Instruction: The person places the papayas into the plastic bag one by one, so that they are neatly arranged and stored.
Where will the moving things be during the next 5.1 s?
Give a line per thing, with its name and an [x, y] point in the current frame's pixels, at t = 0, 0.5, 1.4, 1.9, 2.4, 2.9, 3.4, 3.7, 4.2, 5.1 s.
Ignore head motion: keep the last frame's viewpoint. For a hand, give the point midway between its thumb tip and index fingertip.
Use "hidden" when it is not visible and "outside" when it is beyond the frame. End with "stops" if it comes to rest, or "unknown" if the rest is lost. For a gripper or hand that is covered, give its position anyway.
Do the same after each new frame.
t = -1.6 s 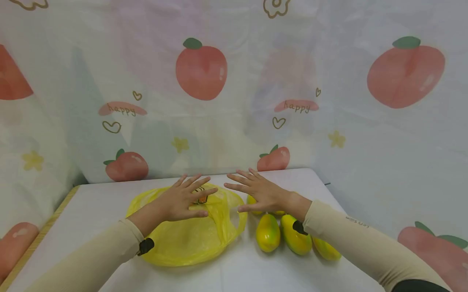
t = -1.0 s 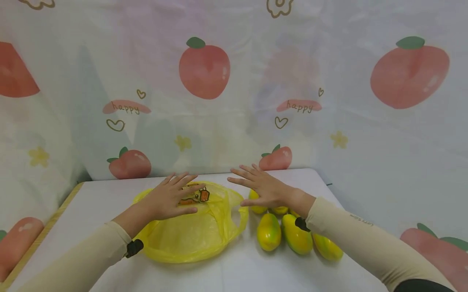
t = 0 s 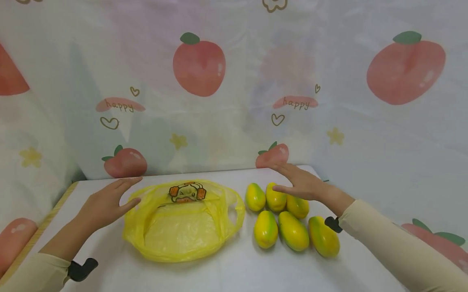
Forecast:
left hand: [150, 189] [139, 193] [139, 198] [139, 200] [140, 202] stops
right hand: [277, 176] [299, 175] [309, 181] [306, 187] [306, 190] [306, 192] [305, 194] stops

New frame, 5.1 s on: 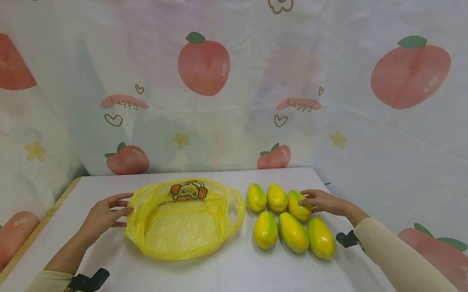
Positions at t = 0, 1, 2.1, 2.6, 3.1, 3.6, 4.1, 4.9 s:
yellow-green papaya: [299, 205] [302, 199] [298, 193] [293, 192] [285, 190] [279, 191] [273, 193] [261, 196]
right hand: [306, 198] [310, 191] [306, 185] [302, 184] [296, 182] [290, 183] [285, 185] [273, 188]

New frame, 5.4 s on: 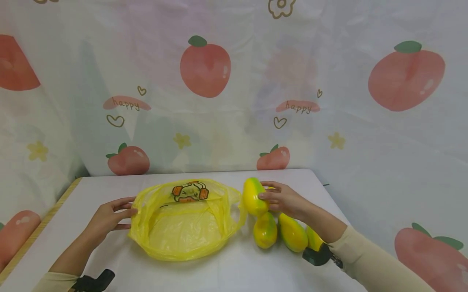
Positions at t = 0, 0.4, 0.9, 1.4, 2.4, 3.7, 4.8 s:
yellow-green papaya: [255, 197] [249, 199] [240, 200] [228, 205] [205, 217] [179, 227] [167, 231]
right hand: [267, 189] [262, 190] [253, 192] [241, 196] [218, 207] [191, 218] [179, 224]

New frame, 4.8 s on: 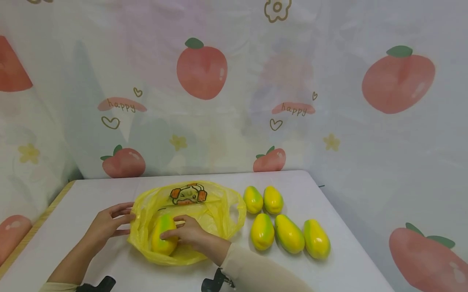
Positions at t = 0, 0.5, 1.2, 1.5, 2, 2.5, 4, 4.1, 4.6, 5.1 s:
right hand: [177, 226] [176, 228] [192, 207] [224, 176] [274, 168] [285, 181] [284, 194] [284, 194] [285, 194] [285, 189]

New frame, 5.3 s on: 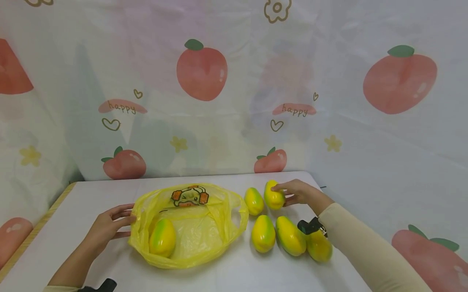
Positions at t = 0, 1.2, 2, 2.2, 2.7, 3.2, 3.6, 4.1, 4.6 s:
yellow-green papaya: [274, 195] [259, 189] [243, 187] [238, 187] [226, 187] [212, 193] [204, 199] [194, 205] [189, 209]
right hand: [286, 189] [266, 183] [252, 181] [248, 181] [234, 181] [222, 187] [211, 194] [203, 200] [199, 203]

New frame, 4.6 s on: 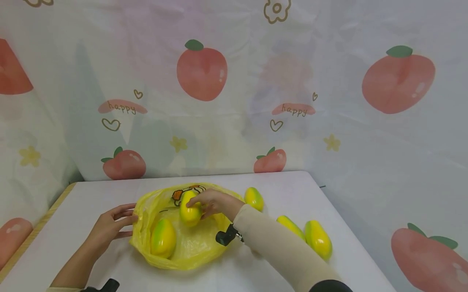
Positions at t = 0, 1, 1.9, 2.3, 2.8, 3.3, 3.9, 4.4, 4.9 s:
yellow-green papaya: [190, 208] [181, 213] stops
right hand: [200, 203] [193, 206] [197, 199] [226, 174] [261, 177] [265, 188] [264, 194] stops

